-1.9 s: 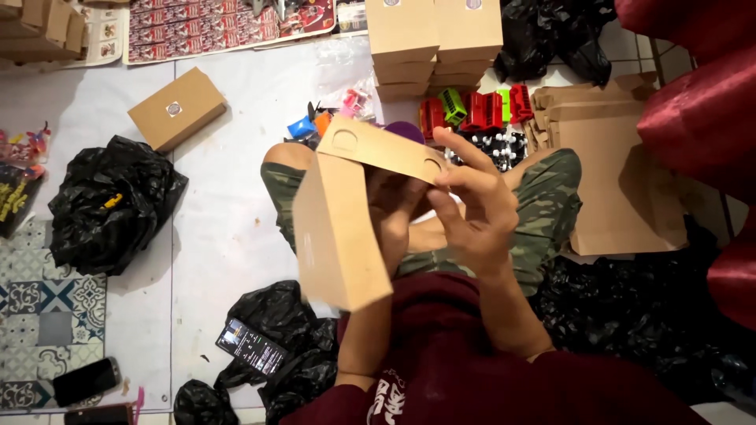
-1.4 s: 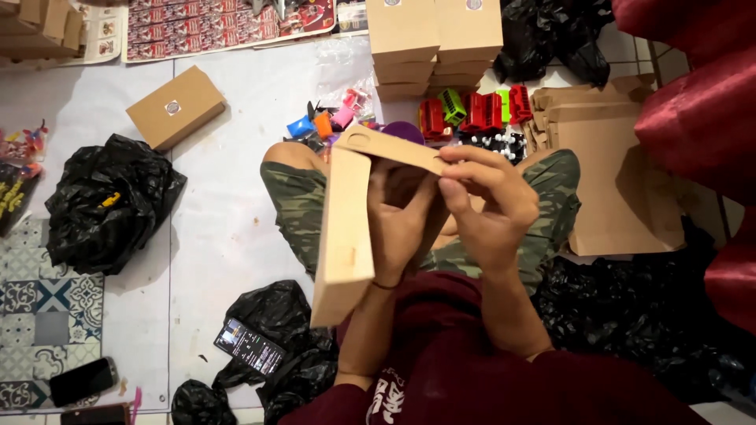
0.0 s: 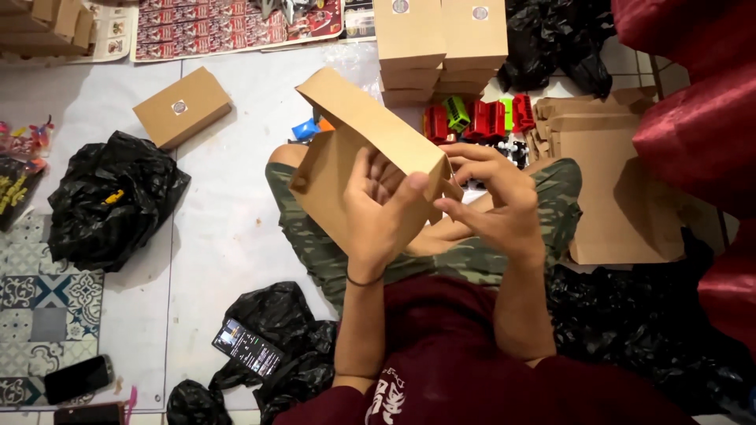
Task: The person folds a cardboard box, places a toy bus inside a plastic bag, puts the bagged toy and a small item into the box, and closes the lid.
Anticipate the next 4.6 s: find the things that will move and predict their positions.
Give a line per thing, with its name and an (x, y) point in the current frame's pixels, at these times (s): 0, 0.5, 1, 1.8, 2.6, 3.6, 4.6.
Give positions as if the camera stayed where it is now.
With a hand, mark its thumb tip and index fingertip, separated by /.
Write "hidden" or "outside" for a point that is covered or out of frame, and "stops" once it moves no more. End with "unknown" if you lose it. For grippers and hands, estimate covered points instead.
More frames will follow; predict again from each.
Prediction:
brown cardboard clamshell box: (360, 159) (371, 166) (364, 176) (355, 187) (366, 187) (377, 214) (409, 186)
left hand: (419, 172)/(393, 139) (436, 202)/(396, 155) (446, 214)/(403, 164) (471, 209)/(435, 178) (442, 218)/(445, 198) (426, 198)/(421, 189) (388, 170)/(371, 151)
right hand: (433, 198)/(452, 183) (444, 188)/(457, 184) (441, 199)/(455, 196) (445, 202)/(455, 199) (482, 229)/(484, 216) (443, 215)/(439, 213) (446, 213)/(447, 157)

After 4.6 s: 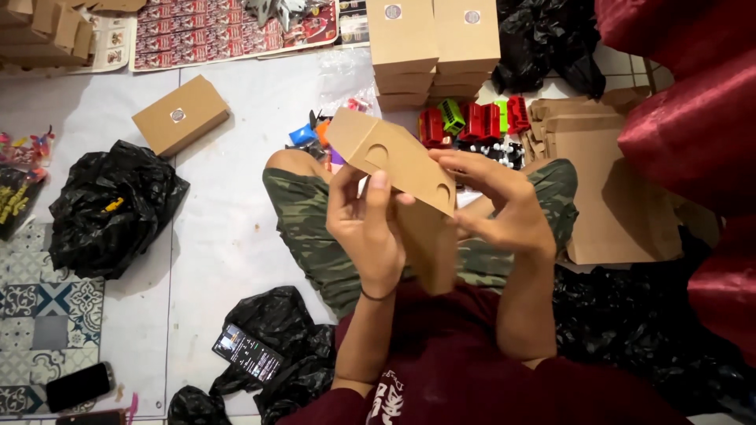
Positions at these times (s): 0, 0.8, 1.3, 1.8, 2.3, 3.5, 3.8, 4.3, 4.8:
brown cardboard clamshell box: (404, 189) (429, 182) (422, 188) (405, 188) (389, 190) (391, 212) (393, 200) (395, 188) (386, 140)
left hand: (383, 173)/(367, 155) (469, 194)/(453, 168) (447, 187)/(441, 170) (451, 185)/(447, 179) (435, 190)/(431, 179) (420, 191)/(410, 181) (433, 191)/(428, 183) (430, 188)/(429, 187) (427, 189)/(421, 187)
right hand: (441, 215)/(440, 159) (457, 163)/(467, 164) (458, 170)/(465, 172) (453, 177)/(461, 181) (440, 193)/(442, 183) (446, 224)/(436, 205) (449, 209)/(441, 194) (432, 207)/(438, 177) (445, 183)/(444, 152)

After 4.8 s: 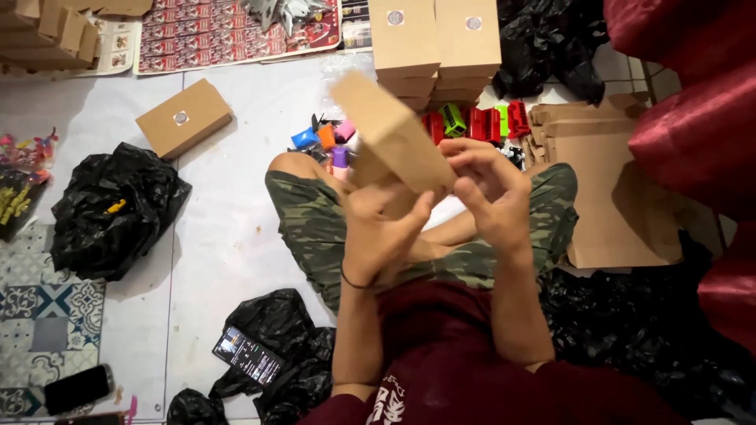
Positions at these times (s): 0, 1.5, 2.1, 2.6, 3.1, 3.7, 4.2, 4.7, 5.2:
brown cardboard clamshell box: (390, 142) (337, 210) (332, 215) (319, 232) (326, 241) (321, 245) stops
left hand: (430, 191)/(423, 189) (258, 246)/(279, 220) (300, 246)/(270, 233) (281, 248)/(267, 246) (284, 249)/(269, 250) (473, 216)/(470, 199) (617, 340)/(635, 340) (584, 345)/(606, 348) (635, 263)/(629, 256)
right hand: (448, 185)/(446, 154) (425, 214)/(419, 206) (365, 291)/(373, 254) (392, 246)/(393, 224) (393, 275)/(395, 252) (523, 241)/(525, 233) (682, 350)/(679, 343) (671, 358)/(683, 364) (644, 207)/(655, 206)

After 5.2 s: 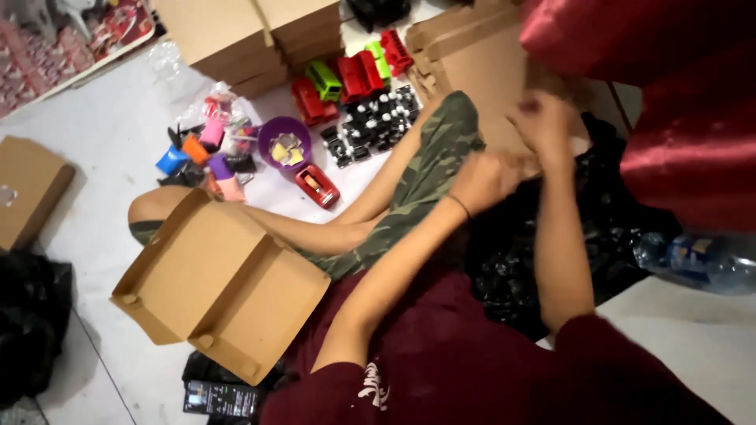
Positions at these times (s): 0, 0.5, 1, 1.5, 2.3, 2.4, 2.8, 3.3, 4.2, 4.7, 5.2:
red toy bus body: (396, 52) (399, 59) (419, 42) (438, 41) (442, 104) (449, 127) (414, 168) (391, 182) (386, 193) (383, 195) (378, 195)
black toy chassis with white wheels: hidden hidden hidden hidden (350, 50) (330, 58) (302, 181) (282, 221) (279, 238) (274, 236) (263, 237)
left hand: (519, 180)/(513, 174) (392, 112)/(388, 105) (392, 92)/(390, 86) (404, 79)/(403, 75) (338, 26)/(334, 9) (322, 42)/(320, 22) (284, 183)/(269, 143) (288, 261)/(269, 247) (290, 279)/(262, 264) (272, 280)/(265, 269) (269, 277)/(264, 270)
right hand: (515, 114)/(524, 109) (385, 69)/(396, 49) (415, 37)/(419, 40) (435, 28)/(442, 31) (452, 73)/(431, 67) (447, 80)/(427, 99) (330, 172)/(338, 142) (322, 191)/(325, 203) (315, 217)/(314, 217) (311, 214)/(295, 204) (300, 222)/(301, 220)

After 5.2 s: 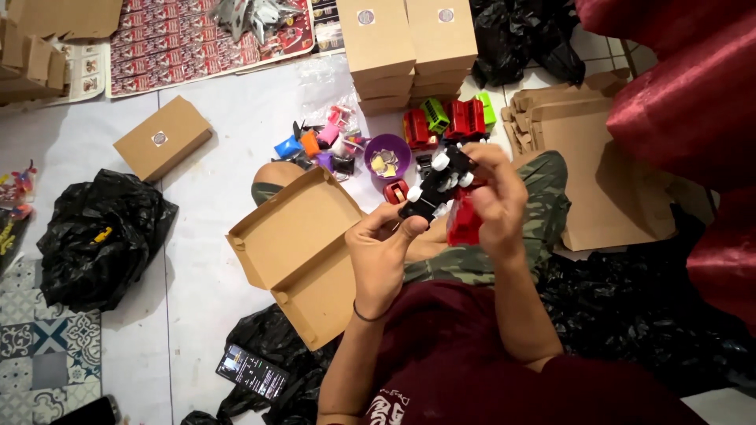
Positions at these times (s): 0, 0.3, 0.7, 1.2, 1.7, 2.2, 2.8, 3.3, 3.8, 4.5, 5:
red toy bus body: (464, 220) (461, 221) (458, 222) (458, 219) (458, 217) (466, 216) (438, 234) (441, 231) (479, 210) (461, 250) (454, 283)
black toy chassis with white wheels: (436, 185) (438, 186) (436, 186) (435, 184) (433, 184) (433, 189) (434, 183) (438, 181) (415, 187) (406, 202) (406, 206)
left hand: (430, 218)/(421, 215) (428, 221)/(417, 214) (427, 221)/(418, 214) (426, 219)/(417, 213) (423, 216)/(414, 212) (411, 208)/(411, 210) (437, 211)/(413, 207) (441, 209)/(416, 206) (393, 198)/(392, 206) (360, 205)/(358, 164) (455, 252)/(355, 149)
right hand: (481, 178)/(467, 183) (483, 182)/(467, 181) (479, 180)/(467, 173) (477, 180)/(462, 165) (476, 184)/(459, 164) (511, 165)/(466, 178) (437, 189)/(420, 188) (464, 198)/(417, 184) (462, 172)/(445, 165) (449, 193)/(444, 211) (439, 218)/(437, 237)

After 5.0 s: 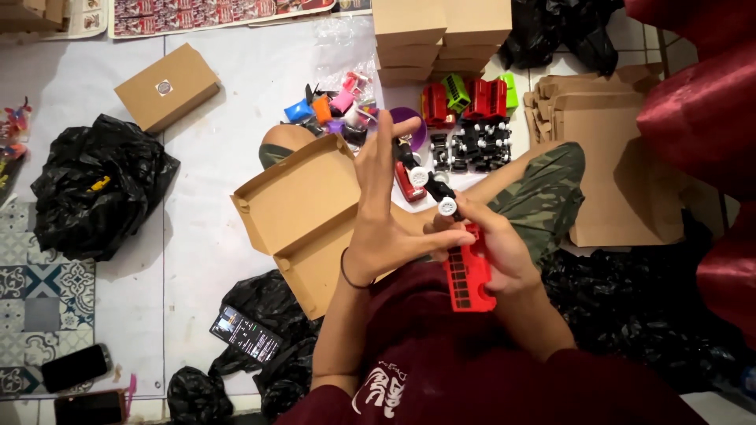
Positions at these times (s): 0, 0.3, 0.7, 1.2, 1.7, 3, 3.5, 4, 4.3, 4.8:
red toy bus body: (469, 268) (467, 260) (467, 263) (500, 174) (502, 171) (482, 187) (483, 182) (478, 190) (483, 198) (481, 224)
black toy chassis with white wheels: (429, 183) (424, 177) (420, 174) (388, 169) (412, 179) (444, 190) (443, 188) (443, 192) (449, 205) (460, 230)
left hand: (476, 236)/(384, 115) (467, 216)/(400, 118) (462, 206)/(399, 117) (421, 206)/(368, 121) (406, 193)/(410, 139) (467, 235)/(434, 147) (471, 239)/(430, 145) (474, 250)/(430, 147) (483, 264)/(438, 144) (481, 276)/(453, 167)
right hand: (460, 199)/(456, 219) (464, 190)/(452, 216) (460, 188)/(462, 226) (514, 187)/(508, 137) (523, 202)/(538, 133) (481, 135)/(487, 163) (479, 134)/(489, 164) (472, 140)/(481, 171) (484, 142)/(487, 169) (486, 184)/(466, 171)

